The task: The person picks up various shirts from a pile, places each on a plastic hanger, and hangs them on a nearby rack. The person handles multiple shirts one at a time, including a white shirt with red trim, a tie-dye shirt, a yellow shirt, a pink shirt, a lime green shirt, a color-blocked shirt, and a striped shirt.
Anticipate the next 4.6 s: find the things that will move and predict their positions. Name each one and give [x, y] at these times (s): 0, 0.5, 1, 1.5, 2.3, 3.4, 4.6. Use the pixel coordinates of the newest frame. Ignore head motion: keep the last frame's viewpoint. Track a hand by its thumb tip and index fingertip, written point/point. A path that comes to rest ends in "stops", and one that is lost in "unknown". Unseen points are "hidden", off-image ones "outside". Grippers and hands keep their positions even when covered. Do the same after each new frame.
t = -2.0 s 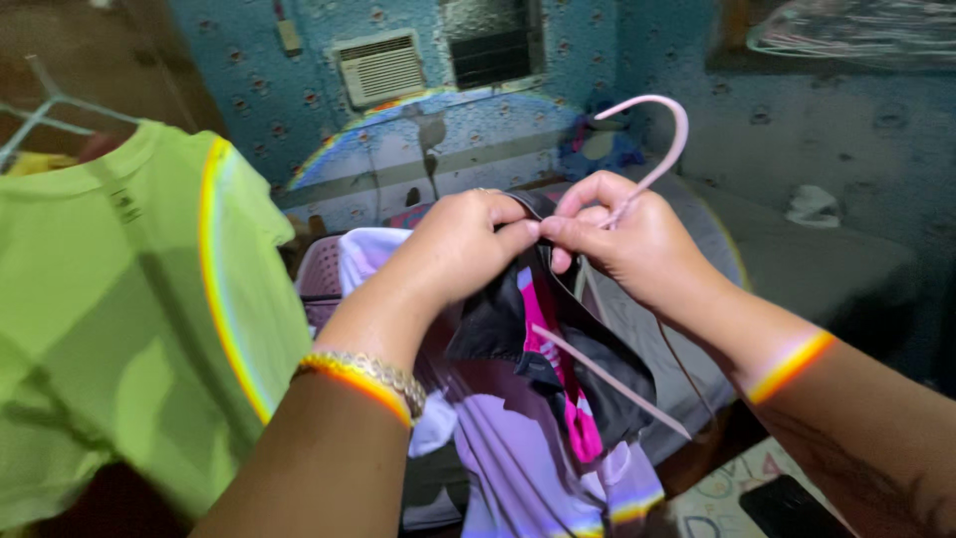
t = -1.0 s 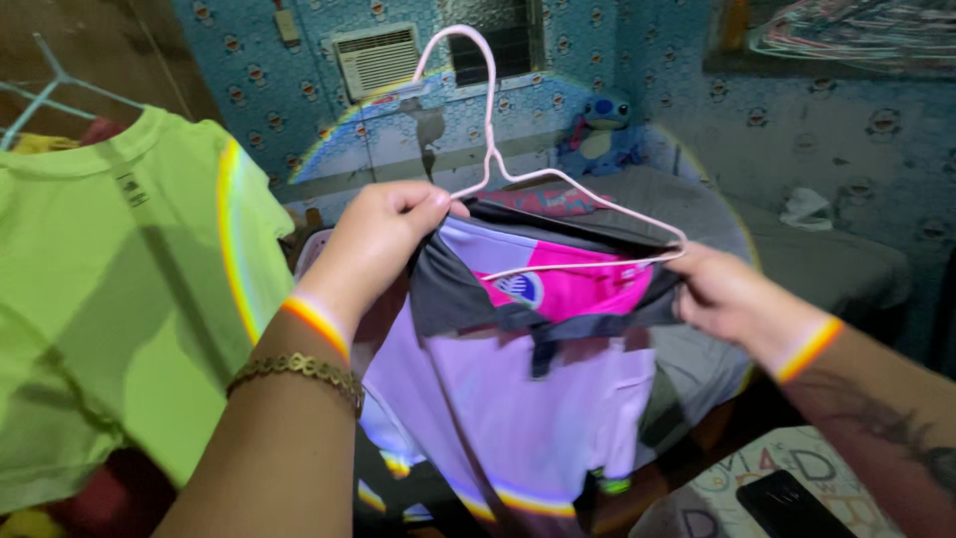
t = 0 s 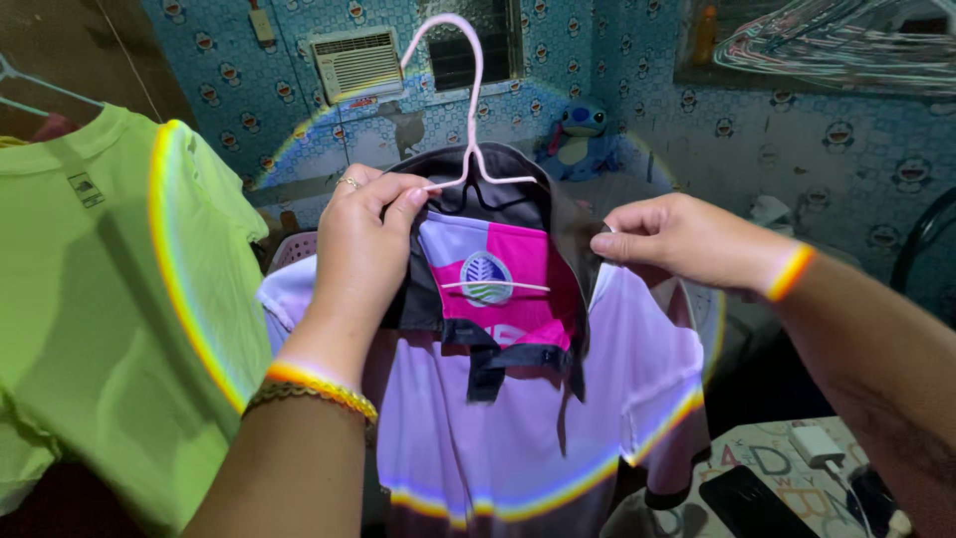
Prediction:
lavender polo shirt with dark collar: [500, 374] [554, 341] [547, 333] [487, 268] [341, 376] hidden hidden
pale pink plastic hanger: [478, 202] [527, 141] [483, 118] hidden hidden hidden hidden
left hand: [422, 198]/[426, 190] [384, 248]/[351, 177] [347, 247]/[325, 211] [365, 225]/[342, 192] [278, 180]/[274, 155] outside outside
right hand: [602, 239]/[611, 255] [664, 163]/[661, 189] [632, 126]/[627, 142] [530, 41]/[507, 51] [286, 168]/[273, 156] outside outside

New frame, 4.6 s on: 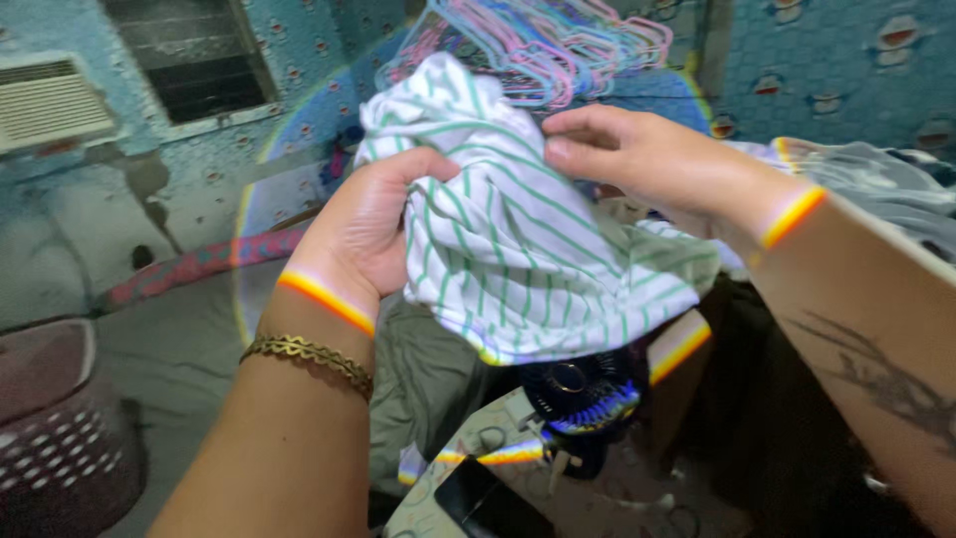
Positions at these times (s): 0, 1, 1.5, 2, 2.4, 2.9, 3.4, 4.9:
white shirt with green stripes: [515, 239] [371, 331] [291, 323] [396, 281] [426, 263] [377, 281] [387, 287] [287, 341]
light blue plastic hanger: hidden hidden hidden hidden [445, 35] [411, 72] [352, 82] [203, 188]
left hand: [455, 169]/[483, 156] [311, 201]/[350, 219] [299, 196]/[311, 193] [246, 246]/[288, 220] [328, 147]/[359, 117] [339, 163]/[357, 139] [320, 175]/[336, 144] [225, 191]/[232, 214]
right hand: [553, 157]/[539, 146] [342, 198]/[350, 194] [340, 248]/[353, 231] [407, 124]/[411, 116] [485, 84]/[491, 68] [475, 85]/[474, 74] [457, 105]/[470, 98] [355, 287]/[338, 246]

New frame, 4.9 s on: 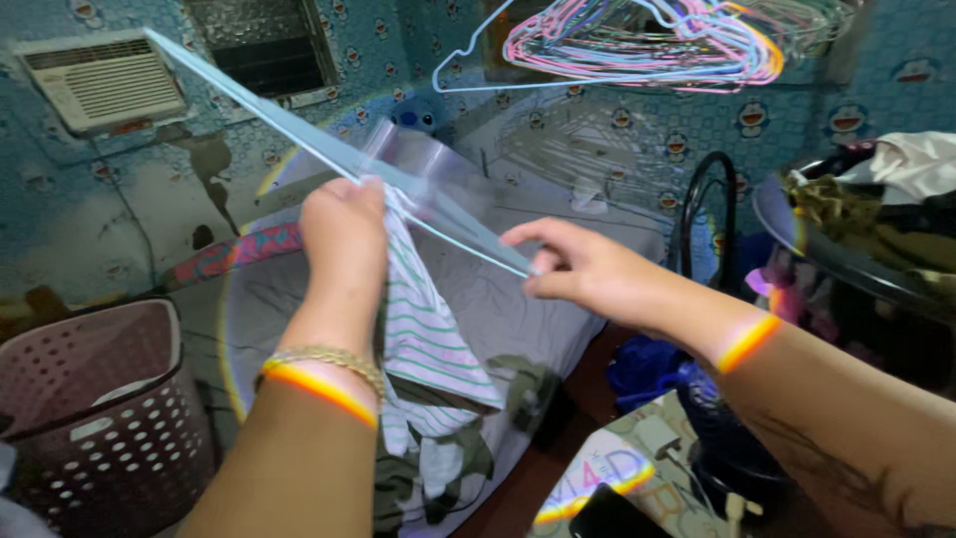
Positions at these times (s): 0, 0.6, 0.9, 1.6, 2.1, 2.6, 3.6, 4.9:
white shirt with green stripes: [426, 344] [428, 401] [425, 379] [455, 354] [385, 389] [446, 373] [426, 351] [424, 391]
light blue plastic hanger: [373, 172] [454, 235] [540, 259] [572, 231] [559, 230] [463, 297] [472, 178] [369, 252]
left hand: [372, 176]/[372, 202] [393, 233]/[385, 245] [398, 266]/[408, 220] [318, 298]/[312, 236] [291, 308]/[313, 246] [400, 264]/[426, 203] [419, 170]/[422, 161] [308, 276]/[323, 269]
right hand: [535, 290]/[507, 243] [489, 219]/[463, 186] [493, 206]/[472, 198] [513, 210]/[502, 202] [527, 177]/[505, 181] [434, 282]/[428, 287] [460, 274]/[469, 281] [545, 245]/[549, 241]

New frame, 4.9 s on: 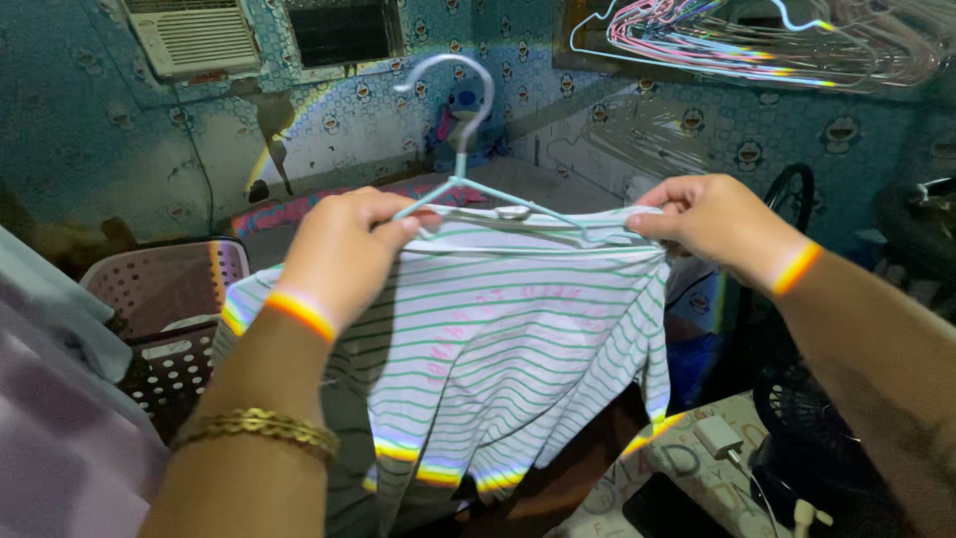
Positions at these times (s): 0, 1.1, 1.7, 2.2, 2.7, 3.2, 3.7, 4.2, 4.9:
white shirt with green stripes: [500, 351] [591, 295] [605, 324] [538, 314] [433, 295] [123, 498] [146, 510] [19, 484] hidden
light blue plastic hanger: [463, 209] [565, 76] [555, 86] outside [266, 26] outside outside hidden hidden
left hand: [411, 224]/[423, 219] [359, 237]/[326, 149] [405, 178]/[404, 158] [267, 135]/[212, 82] [252, 190]/[173, 149] outside [38, 162]/outside [596, 248]/[569, 217] outside/[940, 210]
right hand: [634, 224]/[636, 221] [773, 153]/[757, 153] [772, 155]/[748, 157] [686, 67]/[673, 79] [424, 91]/[440, 107] outside [12, 334]/outside [664, 252]/[646, 237] outside

